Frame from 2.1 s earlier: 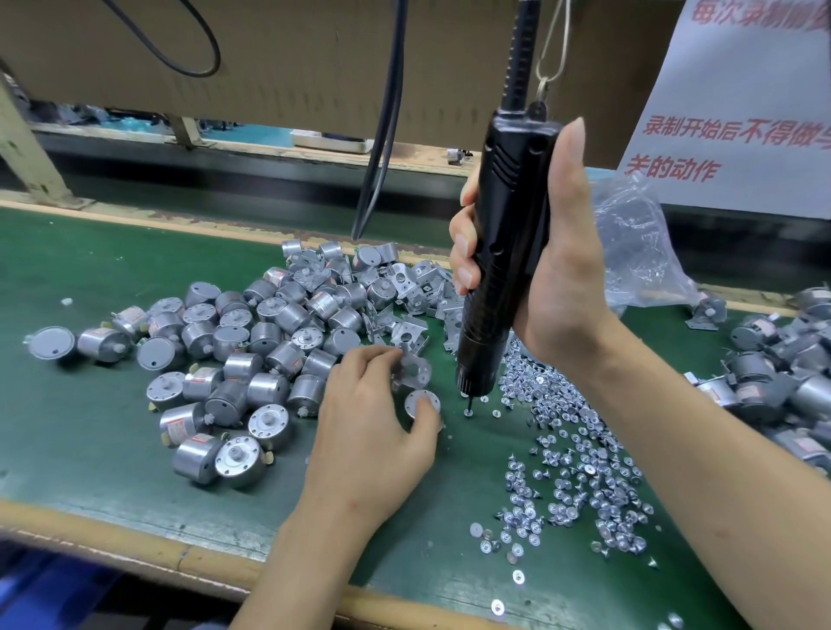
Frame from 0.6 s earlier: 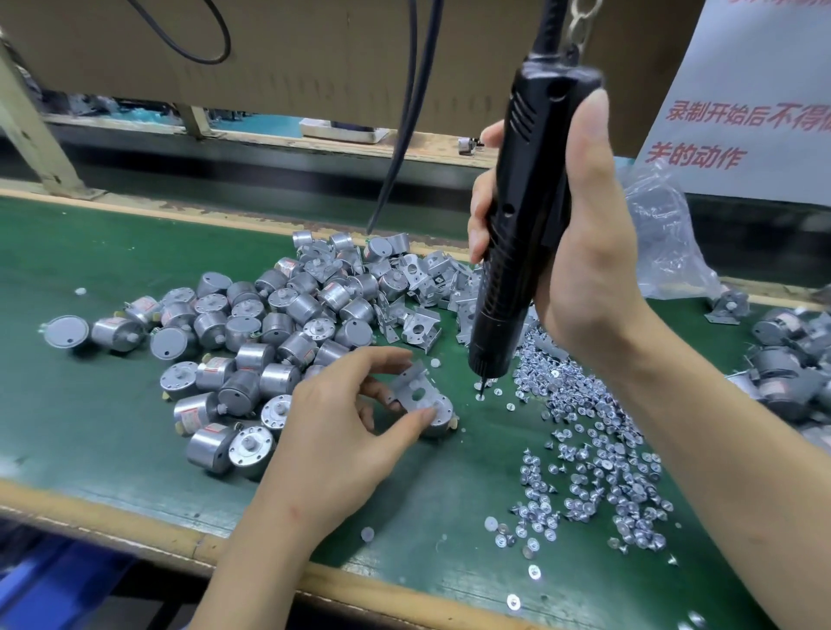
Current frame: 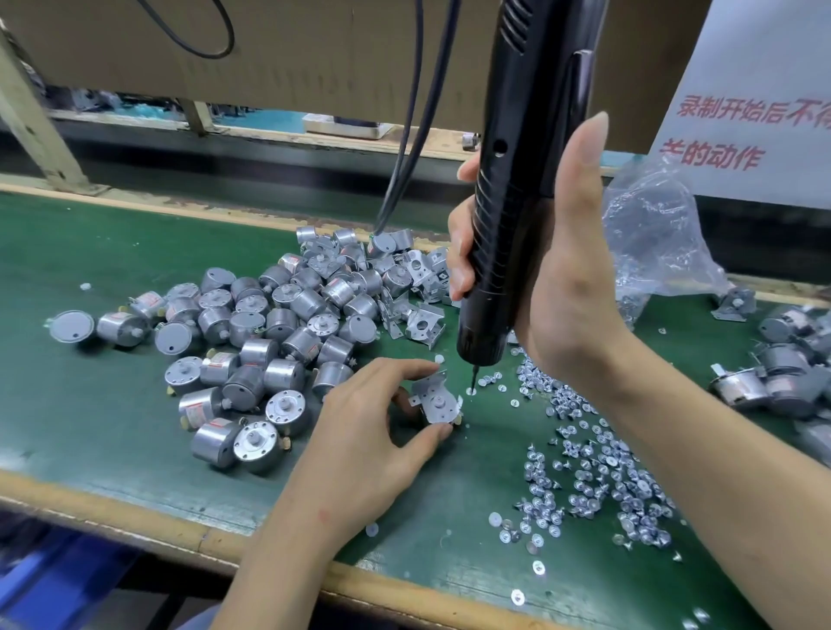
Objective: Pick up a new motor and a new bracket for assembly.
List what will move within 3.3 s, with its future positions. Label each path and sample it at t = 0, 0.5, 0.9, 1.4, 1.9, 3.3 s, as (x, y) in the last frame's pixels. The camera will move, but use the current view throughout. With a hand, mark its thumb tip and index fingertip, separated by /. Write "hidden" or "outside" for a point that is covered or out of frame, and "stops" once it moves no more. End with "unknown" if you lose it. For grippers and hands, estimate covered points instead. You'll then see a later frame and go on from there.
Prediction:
black electric screwdriver: (522, 162) (503, 196) (497, 203) (478, 212) (494, 211) (516, 219)
left hand: (448, 429)/(442, 370) (447, 427)/(444, 375) (449, 424)/(444, 377) (450, 429)/(438, 404) (450, 426)/(442, 393) (448, 428)/(443, 373)
right hand: (571, 132)/(452, 197) (558, 165)/(423, 220) (553, 171)/(421, 225) (520, 192)/(410, 271) (571, 198)/(408, 252) (572, 180)/(460, 243)

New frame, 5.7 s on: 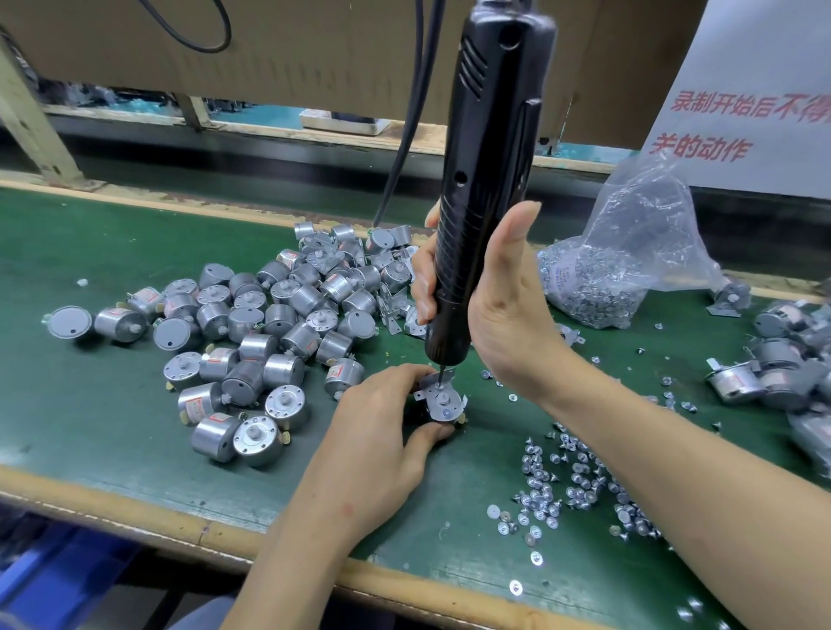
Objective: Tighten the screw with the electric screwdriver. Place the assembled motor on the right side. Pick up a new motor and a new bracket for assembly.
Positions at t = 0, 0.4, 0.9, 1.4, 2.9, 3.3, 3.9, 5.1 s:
black electric screwdriver: (480, 188) (471, 192) (531, 147) (519, 182) (526, 140) (550, 124) (550, 124) (531, 154)
silver cylindrical motor: (444, 407) (446, 407) (451, 412) (817, 342) hidden hidden hidden hidden
metal mounting bracket: (440, 396) (442, 397) (447, 400) (785, 326) hidden hidden hidden hidden
silver cylindrical motor: (343, 377) (343, 377) (343, 377) (343, 377) (364, 370) (438, 352) (433, 361) (442, 383)
silver cylindrical motor: hidden hidden hidden hidden hidden hidden (495, 176) (682, 302)
left hand: (448, 424)/(442, 374) (453, 425)/(446, 377) (456, 432)/(454, 387) outside (383, 391)/(350, 358) (457, 360)/(448, 325) (448, 369)/(443, 330) (455, 395)/(455, 351)
right hand: (518, 195)/(424, 243) (499, 194)/(416, 244) (611, 137)/(446, 193) (576, 155)/(457, 236) (589, 139)/(457, 215) unknown

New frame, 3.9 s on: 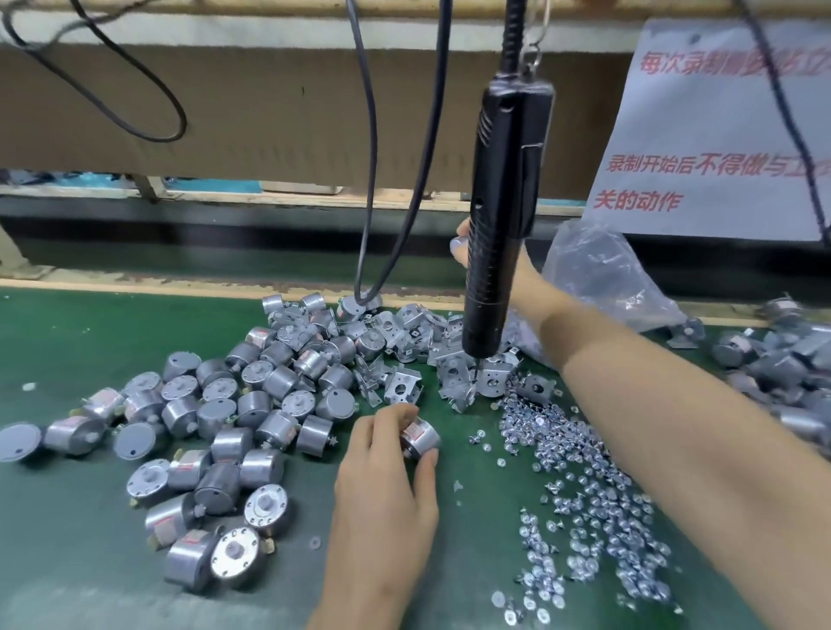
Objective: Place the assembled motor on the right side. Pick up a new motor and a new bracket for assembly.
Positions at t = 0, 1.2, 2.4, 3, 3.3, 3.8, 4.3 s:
black electric screwdriver: (503, 218) (494, 244) (484, 291) (484, 290) (505, 266) (488, 277) (487, 275)
silver cylindrical motor: (419, 438) (431, 459) (419, 465) stops
metal mounting bracket: (403, 386) (403, 386) (403, 386) (403, 386) (403, 386) (413, 385) (374, 407)
silver cylindrical motor: (460, 247) (645, 360) stops
left hand: (436, 445)/(427, 406) (446, 473)/(441, 425) (432, 483)/(423, 429) (440, 465)/(424, 430) (396, 417)/(393, 384) (403, 386)/(412, 344) (364, 435)/(370, 372)
right hand: (477, 239)/(465, 240) (496, 171)/(451, 247) (519, 223)/(444, 303) (519, 225)/(446, 303) (546, 200)/(458, 280) (531, 208)/(440, 297) (530, 206)/(440, 298)

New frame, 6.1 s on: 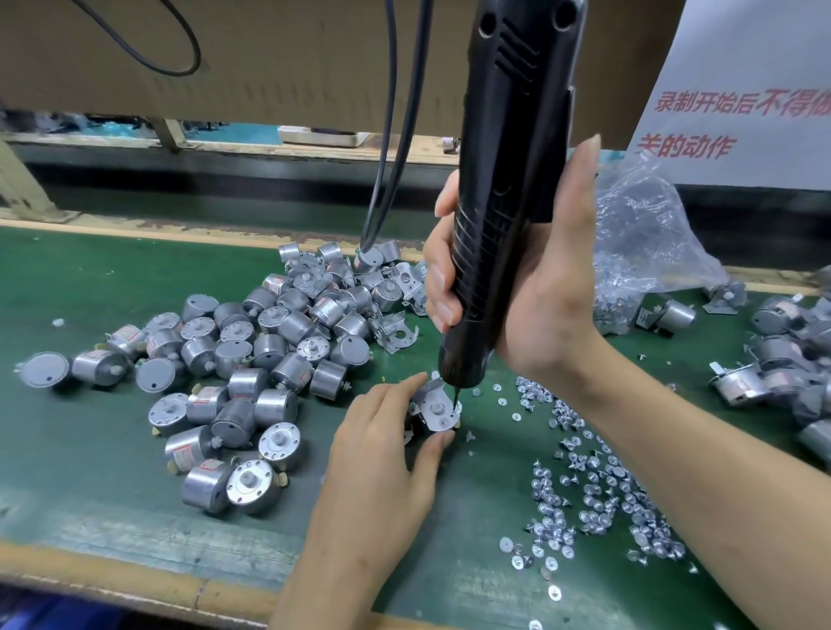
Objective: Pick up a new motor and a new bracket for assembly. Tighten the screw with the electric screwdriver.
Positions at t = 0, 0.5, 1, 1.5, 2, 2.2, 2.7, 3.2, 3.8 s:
black electric screwdriver: hidden (487, 209) (488, 222) (471, 223) (529, 185) (514, 209) (508, 225) (510, 225) (501, 232)
left hand: (447, 431)/(431, 374) (446, 429)/(436, 380) (445, 430)/(433, 389) (448, 429)/(430, 395) (445, 431)/(427, 385) stops

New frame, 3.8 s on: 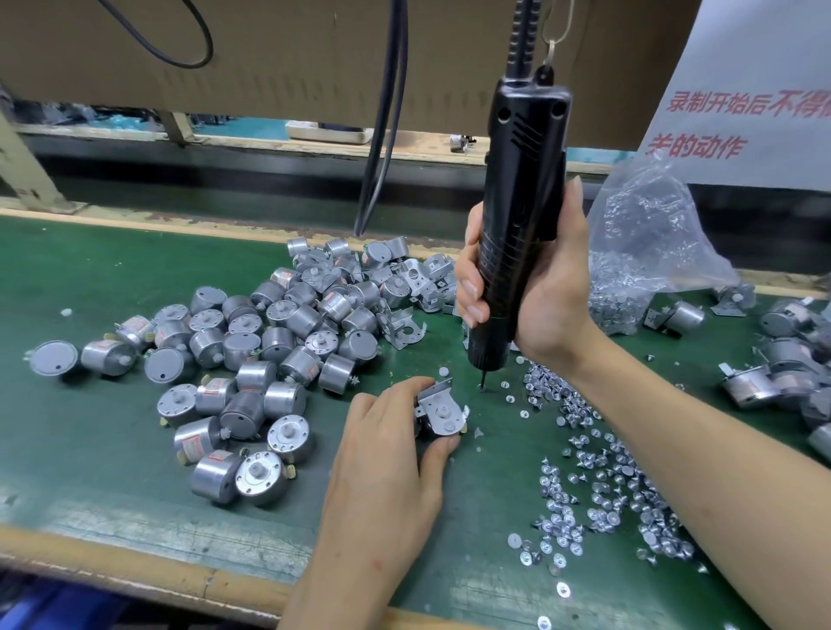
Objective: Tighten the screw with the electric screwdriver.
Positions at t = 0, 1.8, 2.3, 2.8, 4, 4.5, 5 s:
black electric screwdriver: (515, 227) (551, 169) (550, 173) (549, 176) (546, 166) (500, 229) (503, 171)
left hand: (456, 434)/(441, 382) (468, 431)/(463, 395) (459, 418)/(461, 407) (455, 422)/(454, 415) (475, 438)/(427, 371) (464, 436)/(444, 382) (462, 437)/(445, 385)
right hand: (552, 186)/(462, 249) (581, 132)/(488, 197) unknown

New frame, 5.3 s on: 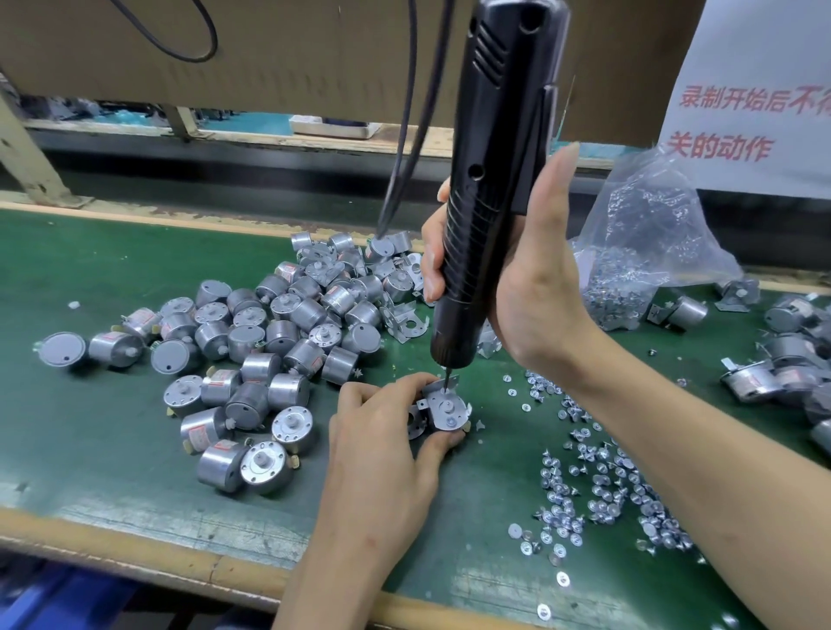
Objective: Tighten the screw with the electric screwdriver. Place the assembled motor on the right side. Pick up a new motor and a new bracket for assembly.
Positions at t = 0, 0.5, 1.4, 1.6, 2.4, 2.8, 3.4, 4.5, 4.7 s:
black electric screwdriver: (491, 182) (483, 192) (482, 216) (513, 190) (513, 190) (522, 124) (633, 203) (608, 231) (608, 233)
silver cylindrical motor: (448, 414) (449, 414) (451, 414) (471, 423) hidden hidden hidden hidden hidden
metal mounting bracket: (445, 405) (445, 405) (449, 407) (470, 417) hidden hidden hidden hidden hidden
silver cylindrical motor: (340, 365) (340, 365) (340, 365) (340, 365) (340, 365) (372, 372) (429, 384) (467, 443) (466, 444)
left hand: (463, 429)/(446, 375) (459, 427)/(445, 374) (464, 428)/(441, 384) (492, 454)/(471, 409) (430, 400)/(408, 374) (347, 388)/(344, 334) (421, 373)/(432, 351) (500, 466)/(469, 425) (491, 469)/(479, 411)
right hand: (552, 139)/(433, 240) (538, 162)/(427, 254) (475, 228)/(455, 266) (466, 382)/(477, 344) (734, 249)/(661, 263) (489, 164)/(544, 115) (677, 172)/(549, 261) (682, 189)/(542, 267) (682, 197)/(543, 268)

